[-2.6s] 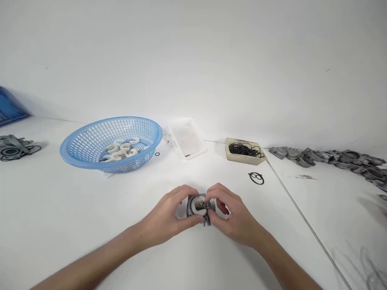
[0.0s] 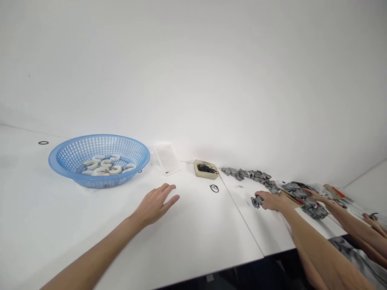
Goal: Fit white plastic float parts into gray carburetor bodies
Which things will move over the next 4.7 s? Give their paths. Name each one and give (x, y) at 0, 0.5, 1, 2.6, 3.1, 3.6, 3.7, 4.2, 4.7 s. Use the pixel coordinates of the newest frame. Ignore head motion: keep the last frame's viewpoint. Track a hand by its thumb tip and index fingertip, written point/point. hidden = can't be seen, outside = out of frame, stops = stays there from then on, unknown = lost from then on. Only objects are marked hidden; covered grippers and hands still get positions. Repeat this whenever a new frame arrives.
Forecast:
gray carburetor body with white float: hidden (253, 204) (257, 193) stops
gray carburetor body: outside outside outside outside outside (120, 134) (156, 161) (181, 198) (180, 204)

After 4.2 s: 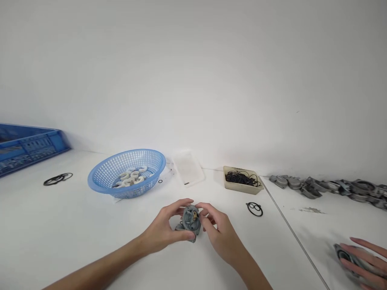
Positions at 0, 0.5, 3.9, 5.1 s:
gray carburetor body: (190, 220) (188, 228) stops
white plastic float: hidden hidden (169, 176) (215, 202)
left hand: (194, 235)/(194, 202) (191, 251)/(196, 215) outside unknown
right hand: (202, 215)/(195, 208) (198, 217)/(193, 216) (170, 185)/(173, 182) (217, 209)/(215, 206)

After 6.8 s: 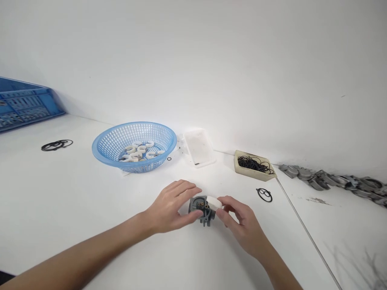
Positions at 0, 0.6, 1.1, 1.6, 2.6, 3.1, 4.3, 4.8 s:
white plastic float: (213, 203) (208, 211) (214, 206) (212, 207) (200, 198) (200, 204) stops
left hand: (200, 210)/(203, 192) (205, 217)/(211, 205) (198, 208)/(203, 203) (208, 220)/(208, 200) (203, 209)/(202, 194) (200, 216)/(202, 200) (202, 213)/(208, 201) (200, 216)/(206, 200)
right hand: (217, 208)/(213, 207) (207, 215)/(209, 217) (216, 208)/(210, 200) (211, 213)/(220, 216) (202, 205)/(203, 196) (205, 217)/(204, 197) (213, 213)/(211, 207) (216, 195)/(216, 196)

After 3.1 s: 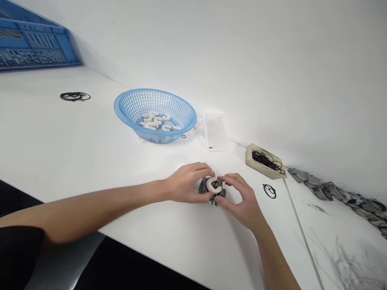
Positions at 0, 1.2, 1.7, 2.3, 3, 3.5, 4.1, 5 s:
right hand: (216, 196)/(218, 179) (225, 195)/(225, 189) (230, 180)/(228, 180) (212, 154)/(210, 148) (209, 155)/(210, 149) (210, 156)/(211, 149) (212, 154)/(213, 153) (230, 179)/(229, 180)

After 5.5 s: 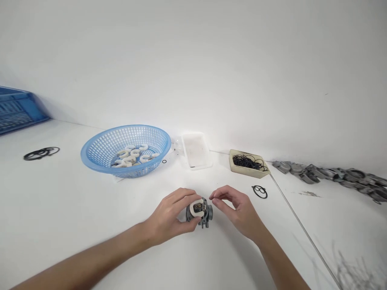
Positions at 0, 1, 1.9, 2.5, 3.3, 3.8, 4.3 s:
white plastic float: (197, 209) (190, 192) (198, 207) (197, 208) (197, 208) (198, 210) (199, 213)
left hand: (197, 215)/(204, 199) (185, 189)/(193, 175) (198, 215)/(205, 204) (197, 214)/(204, 202) (197, 214)/(205, 201) (198, 216)/(206, 203) (198, 220)/(204, 208)
right hand: (213, 200)/(212, 201) (212, 195)/(213, 197) (208, 198)/(207, 200) stops

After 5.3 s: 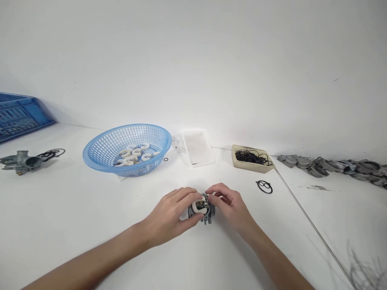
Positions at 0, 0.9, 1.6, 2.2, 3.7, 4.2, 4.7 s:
white plastic float: (199, 206) (199, 204) (200, 203) (199, 200) (201, 214) (202, 214) (200, 199)
left hand: (201, 212)/(204, 202) (199, 212)/(207, 200) (200, 211)/(208, 200) (197, 208)/(203, 194) (197, 222)/(200, 219) (197, 223)/(201, 218) (196, 205)/(203, 200)
right hand: (208, 194)/(205, 196) (209, 195)/(207, 197) (212, 192)/(211, 196) (215, 190)/(214, 193) (211, 204)/(210, 209) (212, 202)/(212, 208) (212, 192)/(212, 199)

